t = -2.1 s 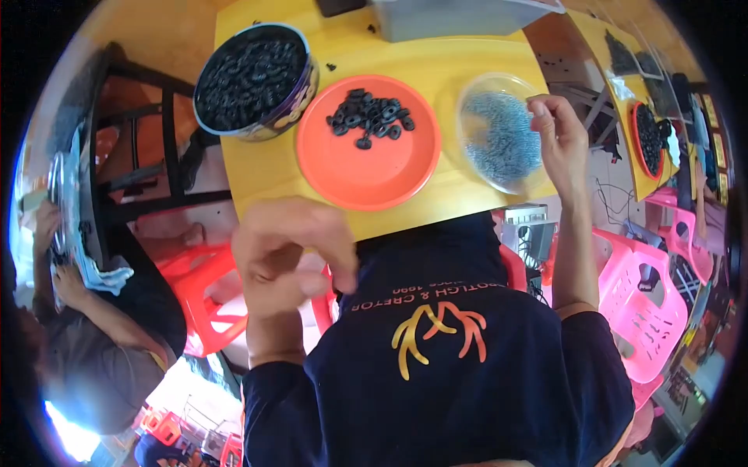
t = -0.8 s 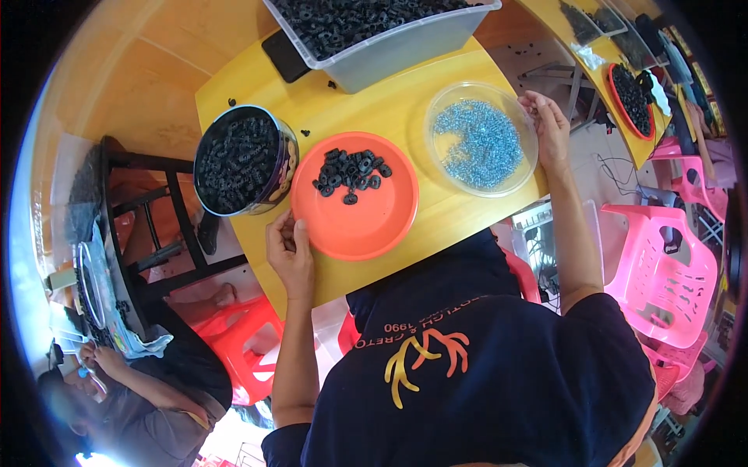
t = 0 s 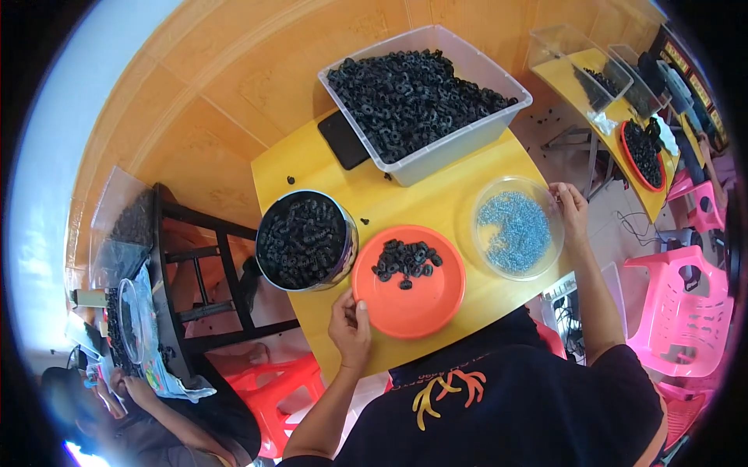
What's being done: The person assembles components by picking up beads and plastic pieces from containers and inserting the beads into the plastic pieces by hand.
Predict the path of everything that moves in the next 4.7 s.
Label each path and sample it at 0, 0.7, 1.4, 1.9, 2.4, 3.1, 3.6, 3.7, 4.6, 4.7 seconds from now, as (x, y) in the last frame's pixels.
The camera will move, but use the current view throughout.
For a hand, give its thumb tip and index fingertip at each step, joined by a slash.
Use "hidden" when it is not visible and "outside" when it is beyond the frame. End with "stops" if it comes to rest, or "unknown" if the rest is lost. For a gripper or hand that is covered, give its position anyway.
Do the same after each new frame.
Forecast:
left hand: (362, 302)/(353, 290) (369, 301)/(349, 285) (408, 283)/(407, 256) (385, 292)/(392, 275) (394, 302)/(408, 289) (384, 277)/(388, 261) (416, 286)/(412, 275) (417, 286)/(412, 275) (426, 300)/(426, 287) (425, 299)/(422, 287)
right hand: (562, 184)/(551, 188) (563, 180)/(553, 183) (557, 180)/(547, 181) (557, 181)/(545, 183) (557, 180)/(546, 183) (558, 180)/(547, 182) (559, 180)/(548, 181) (559, 180)/(548, 181) (529, 203)/(527, 197) (514, 226)/(512, 219)

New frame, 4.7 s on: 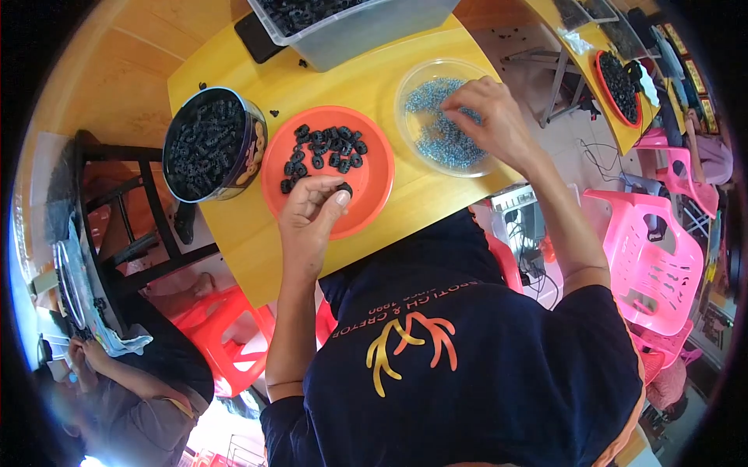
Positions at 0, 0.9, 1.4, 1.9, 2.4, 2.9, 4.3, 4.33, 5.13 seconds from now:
black oval plastic piece: (344, 189) (340, 189) (380, 168) (393, 151) (402, 154) (369, 177) (314, 193) (315, 193) (326, 182)
small black plastic insert: (324, 204) (324, 204) (324, 204) (324, 204) (324, 204) hidden (321, 182) (321, 181) (326, 177)
left hand: (342, 196)/(339, 182) (333, 194)/(331, 178) (371, 172)/(371, 158) (383, 160)/(384, 145) (389, 163)/(389, 148) (363, 182)/(361, 171) (309, 207)/(304, 188) (309, 207)/(304, 187) (321, 195)/(314, 176)
right hand: (456, 115)/(453, 107) (435, 119)/(433, 113) (439, 108)/(432, 101) (449, 109)/(443, 106) (419, 147)/(418, 138) (392, 185)/(375, 168) (337, 172)/(328, 167) (339, 170)/(328, 166) (348, 168)/(330, 158)

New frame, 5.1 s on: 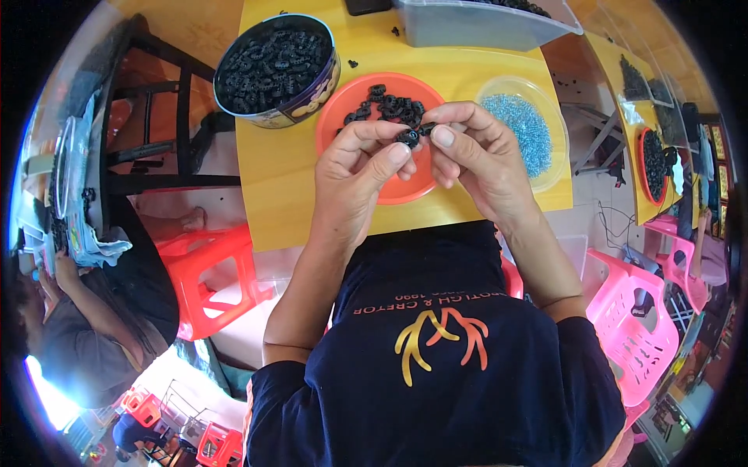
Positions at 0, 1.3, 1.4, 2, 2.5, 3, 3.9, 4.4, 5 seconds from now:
black oval plastic piece: (409, 138) (416, 147) (417, 149) (412, 160) (427, 190) (413, 159) hidden hidden hidden
black oval plastic piece: hidden hidden hidden hidden hidden hidden hidden (368, 139) (396, 136)
left hand: (400, 148)/(398, 128) (410, 154)/(409, 141) (412, 158)/(411, 144) (408, 168)/(409, 156) (412, 196)/(418, 182) (400, 162)/(409, 150) (327, 145)/(330, 135) (349, 154)/(348, 145) (388, 147)/(384, 131)
right hand: (443, 132)/(426, 117) (435, 150)/(435, 137) (436, 155)/(438, 146) (426, 161)/(430, 157) (439, 200)/(454, 189) (421, 177)/(434, 173) (379, 167)/(386, 157) (374, 147)/(380, 133) (406, 141)/(397, 134)

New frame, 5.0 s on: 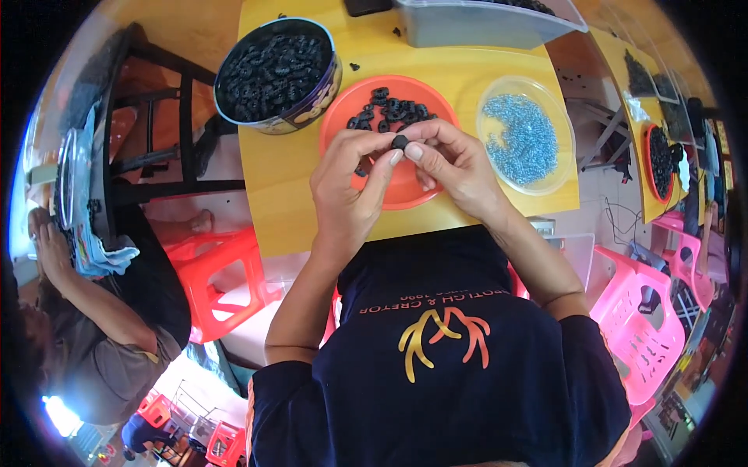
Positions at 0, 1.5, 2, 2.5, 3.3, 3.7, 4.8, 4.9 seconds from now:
black oval plastic piece: (400, 142) (396, 168) (402, 168) (400, 169) (399, 169) (452, 164) (354, 146) (318, 153)
left hand: (392, 153)/(387, 138) (394, 180)/(394, 164) (400, 178)/(401, 164) (399, 180)/(399, 166) (398, 180)/(397, 165) (450, 173)/(451, 161) (356, 157)/(353, 140) (322, 161)/(319, 145)
right hand: (410, 147)/(401, 140) (503, 136)/(501, 130) (500, 134)/(505, 126) (514, 128)/(516, 118) (508, 133)/(510, 125) (512, 134)/(511, 128) (472, 151)/(471, 141) (453, 156)/(453, 146)

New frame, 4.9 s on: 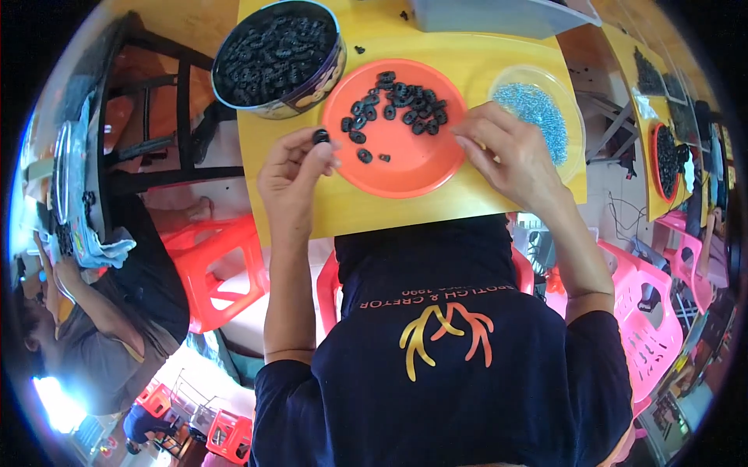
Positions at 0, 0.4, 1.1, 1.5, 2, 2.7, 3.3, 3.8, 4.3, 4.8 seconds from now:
black oval plastic piece: (320, 138) (313, 153) (391, 143) (407, 137) (418, 133) (425, 140) (435, 174) (434, 167) (435, 179) (403, 143)
small black plastic insert: (385, 158) (383, 156) (402, 142) (419, 137) (430, 130) hidden hidden hidden hidden hidden
left hand: (325, 147)/(322, 130) (310, 161)/(309, 147) (390, 157)/(390, 139) (405, 149)/(405, 133) (415, 146)/(415, 130) (423, 148)/(422, 136) (425, 180)/(426, 170) (422, 176)/(422, 163) (422, 188)/(423, 178) (398, 153)/(402, 141)
right hand: (463, 144)/(463, 134) (394, 161)/(396, 150) (417, 146)/(411, 132) (433, 141)/(426, 126) (442, 137)/(433, 118) (447, 140)/(444, 128) (447, 177)/(454, 174) (444, 171)/(451, 162) (438, 193)/(455, 180) (430, 139)/(433, 147)

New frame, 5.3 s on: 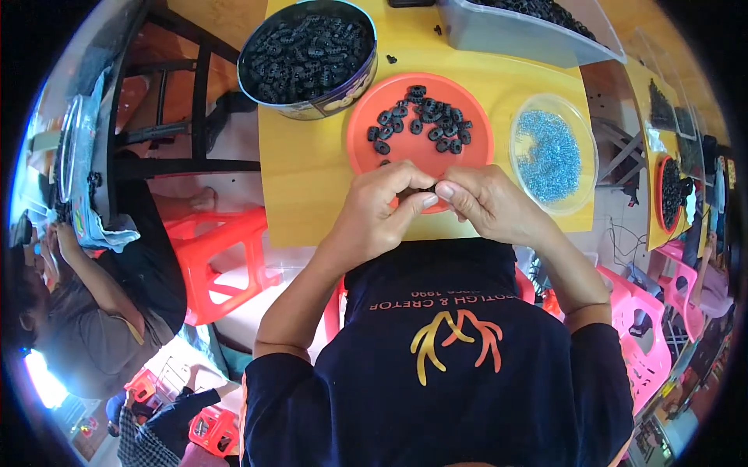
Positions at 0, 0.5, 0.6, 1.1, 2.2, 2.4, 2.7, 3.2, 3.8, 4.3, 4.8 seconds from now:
black oval plastic piece: (430, 188) (320, 95) (303, 73) hidden hidden hidden hidden hidden hidden hidden hidden
black oval plastic piece: hidden hidden hidden hidden (408, 145) (413, 147) (417, 150) (428, 173) (388, 175) (379, 178) (391, 181)
left hand: (427, 197)/(428, 191) (324, 104)/(317, 91) (306, 79)/(300, 67) (396, 125)/(400, 116) (408, 150)/(404, 140) (413, 154)/(410, 140) (415, 161)/(417, 146) (425, 184)/(426, 159) (392, 186)/(387, 167) (384, 187)/(375, 170) (393, 190)/(390, 174)
right hand: (440, 193)/(454, 201) (435, 201)/(451, 193) (436, 204)/(450, 197) (438, 207)/(451, 200) (436, 208)/(449, 199) (436, 207)/(449, 198) (445, 174)/(445, 167) (443, 179)/(438, 170) (440, 171)/(440, 164) (396, 123)/(406, 114) (538, 147)/(540, 141)

